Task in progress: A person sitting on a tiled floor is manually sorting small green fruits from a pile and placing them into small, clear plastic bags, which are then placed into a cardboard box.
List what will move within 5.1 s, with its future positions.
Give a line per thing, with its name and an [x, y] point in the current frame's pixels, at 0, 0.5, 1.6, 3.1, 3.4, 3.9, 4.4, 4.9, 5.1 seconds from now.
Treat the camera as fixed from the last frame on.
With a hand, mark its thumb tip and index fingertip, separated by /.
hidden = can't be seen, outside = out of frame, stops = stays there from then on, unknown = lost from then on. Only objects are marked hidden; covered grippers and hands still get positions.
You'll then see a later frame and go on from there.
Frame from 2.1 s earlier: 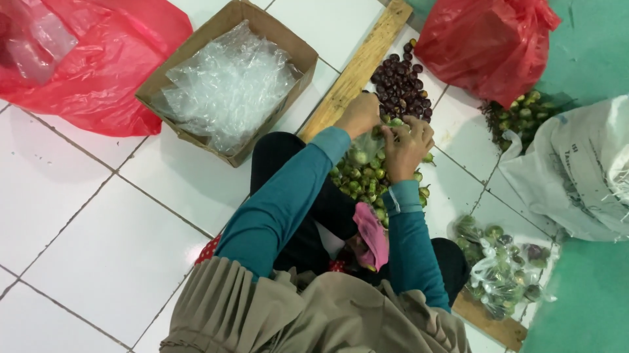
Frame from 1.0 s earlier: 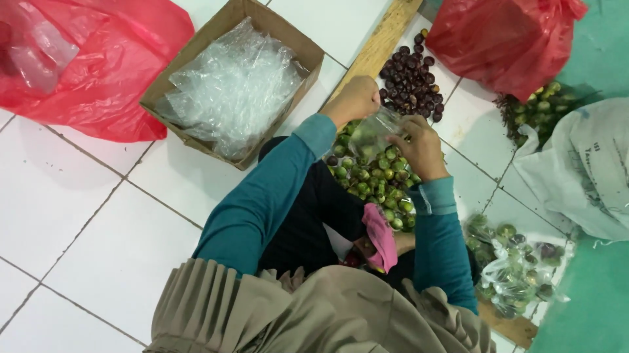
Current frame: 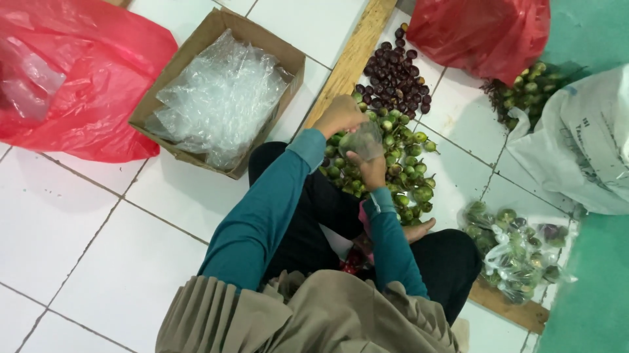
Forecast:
small clear plastic bag of green fruits: [360, 143] [368, 137] [358, 155] [358, 165] [359, 164] [354, 179] [350, 177] [350, 170] [348, 172]
left hand: [368, 119]/[357, 129] [374, 165]/[369, 131] [357, 153]/[361, 163] [374, 168]/[363, 174] [365, 166]/[365, 176] [375, 162]/[369, 173] [363, 166]/[368, 154] [358, 151]/[364, 148] [358, 158]/[357, 159]
right hand: [345, 143]/[367, 131] [357, 139]/[360, 147] [366, 139]/[385, 121] [385, 145]/[385, 144] [390, 151]/[391, 134] [374, 171]/[374, 178] [367, 155]/[366, 161] [366, 156]/[362, 155] [356, 158]/[360, 156]

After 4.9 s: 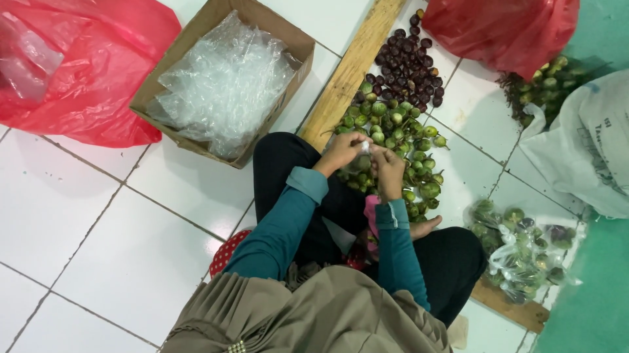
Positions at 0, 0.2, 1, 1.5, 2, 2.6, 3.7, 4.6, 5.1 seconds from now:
left hand: [366, 145]/[372, 141] [366, 152]/[364, 153] [366, 152]/[358, 160] [361, 151]/[358, 159] [364, 153]/[365, 155] [366, 150]/[367, 146] [361, 154]/[369, 150] [367, 156]/[377, 154] [371, 148]/[378, 140]
right hand: [374, 150]/[370, 149] [363, 152]/[367, 150] [373, 153]/[371, 146] [372, 158]/[387, 135] [370, 158]/[382, 135] [369, 155]/[384, 130] [371, 157]/[378, 141] [375, 156]/[376, 151] [381, 152]/[379, 153]

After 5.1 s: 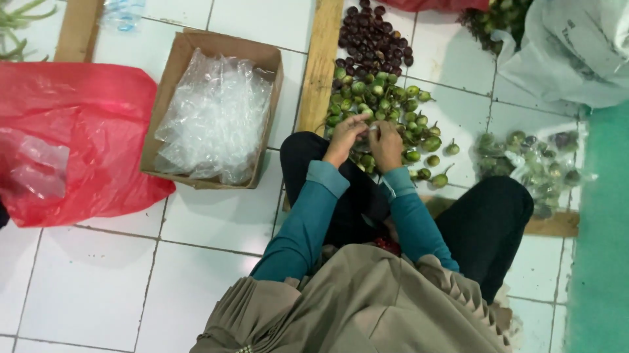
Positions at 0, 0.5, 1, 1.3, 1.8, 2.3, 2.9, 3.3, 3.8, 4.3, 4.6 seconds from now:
small clear plastic bag of green fruits: [363, 140] [372, 141] [447, 148] [559, 124] [511, 135] stops
pink cloth with yellow trim: [388, 186] [388, 186] [388, 186] [388, 186] [388, 186] [431, 185] [485, 142] [470, 161] [430, 180] [399, 138] [416, 146]
left hand: [365, 126]/[369, 116] [373, 149]/[373, 131] [431, 152]/[426, 140] [414, 151]/[414, 142] [359, 159]/[361, 156] [365, 178]/[368, 177] [367, 177]/[367, 178] [366, 179]/[369, 179] [370, 177]/[372, 177] [353, 152]/[357, 145] [358, 153]/[359, 137]
right hand: [375, 125]/[373, 127] [390, 128]/[385, 127] [471, 147]/[466, 138] [574, 133]/[569, 122] [509, 158]/[507, 141] [415, 188]/[408, 182] [432, 162]/[453, 143] [431, 175]/[437, 162] [415, 173]/[416, 159] [375, 134]/[379, 113] [409, 153]/[431, 131]

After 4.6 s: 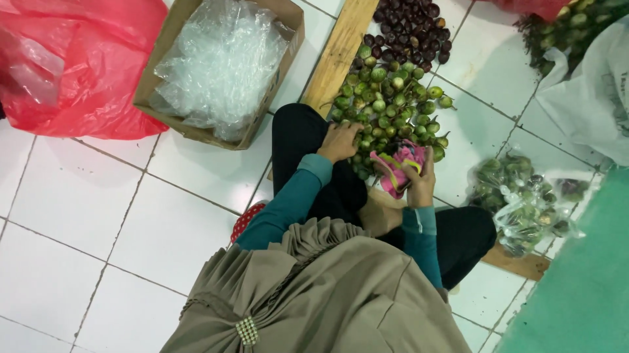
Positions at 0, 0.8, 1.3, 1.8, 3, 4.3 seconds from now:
pink cloth with yellow trim: [399, 167] [371, 132] [416, 144] [394, 147] [372, 149] [365, 121]
round green fruit: hidden hidden [378, 145] [381, 157] [360, 161] hidden
left hand: [355, 144]/[362, 127] [362, 149]/[365, 153] [364, 142]/[371, 132] [370, 151]/[378, 143] [377, 172]/[377, 156] [371, 163]/[369, 119]
right hand: [401, 163]/[432, 146] [359, 160]/[366, 143] [435, 133]/[432, 126] [400, 136]/[402, 132] [372, 151]/[378, 145] [356, 156]/[367, 136]

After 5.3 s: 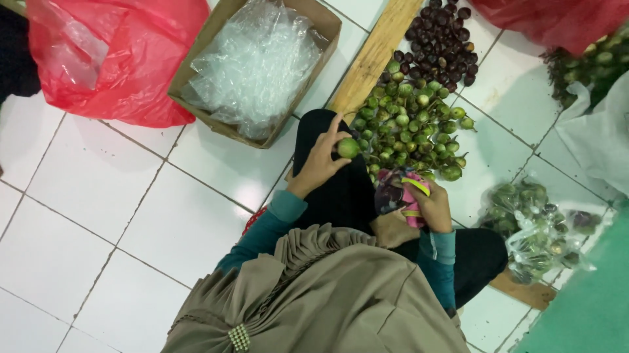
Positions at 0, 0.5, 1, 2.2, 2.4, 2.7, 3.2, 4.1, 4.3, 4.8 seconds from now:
pink cloth with yellow trim: [403, 193] [378, 177] [401, 153] [467, 183] [467, 184] [455, 192] [416, 190] [407, 164] [423, 172] [399, 172]
round green fruit: [347, 148] [370, 178] hidden hidden hidden hidden hidden hidden hidden hidden
round green fruit: hidden hidden hidden hidden hidden hidden [406, 186] [396, 175] [412, 178] [390, 175]
left hand: [350, 160]/[338, 114] [377, 192]/[379, 143] [398, 184]/[396, 141] [364, 158]/[378, 146] [378, 156]/[384, 139] [376, 160]/[387, 144] [409, 197]/[412, 176] [396, 185]/[401, 151] [411, 192]/[414, 153] [401, 187]/[403, 142]
right hand: [404, 186]/[408, 183] [374, 169]/[382, 167] [387, 173]/[396, 156] [438, 168]/[465, 166] [439, 176]/[461, 167] [429, 188]/[445, 182] [406, 187]/[417, 182] [413, 166]/[407, 165] [445, 165]/[431, 170] [405, 168]/[399, 161]

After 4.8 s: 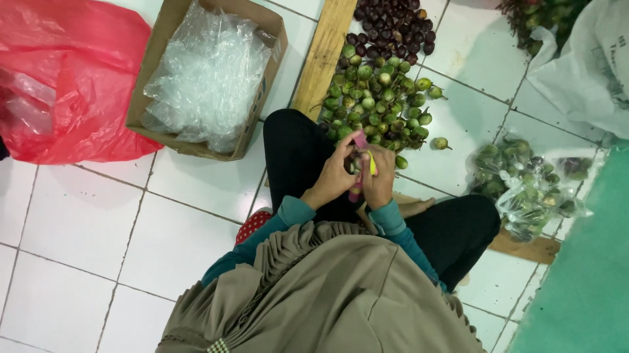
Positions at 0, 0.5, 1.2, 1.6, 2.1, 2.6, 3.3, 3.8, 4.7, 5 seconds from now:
pink cloth with yellow trim: [362, 159] [382, 154] [373, 152] [370, 157] [362, 158] [385, 157] [390, 154] [365, 168] [366, 165] [386, 166]
left hand: [368, 173]/[361, 128] [368, 173]/[363, 131] [362, 171]/[353, 123] [362, 178]/[353, 130] [364, 184]/[361, 135] [367, 179]/[356, 127] [359, 158]/[360, 144] [363, 163]/[365, 168] [351, 155]/[360, 179] [354, 153]/[372, 175]
right hand: [366, 154]/[360, 148] [401, 152]/[389, 139] [380, 152]/[375, 146] [378, 139]/[371, 149] [363, 150]/[361, 144] [392, 159]/[385, 143] [396, 157]/[391, 143] [366, 159]/[366, 157] [372, 155]/[371, 155] [391, 169]/[396, 148]

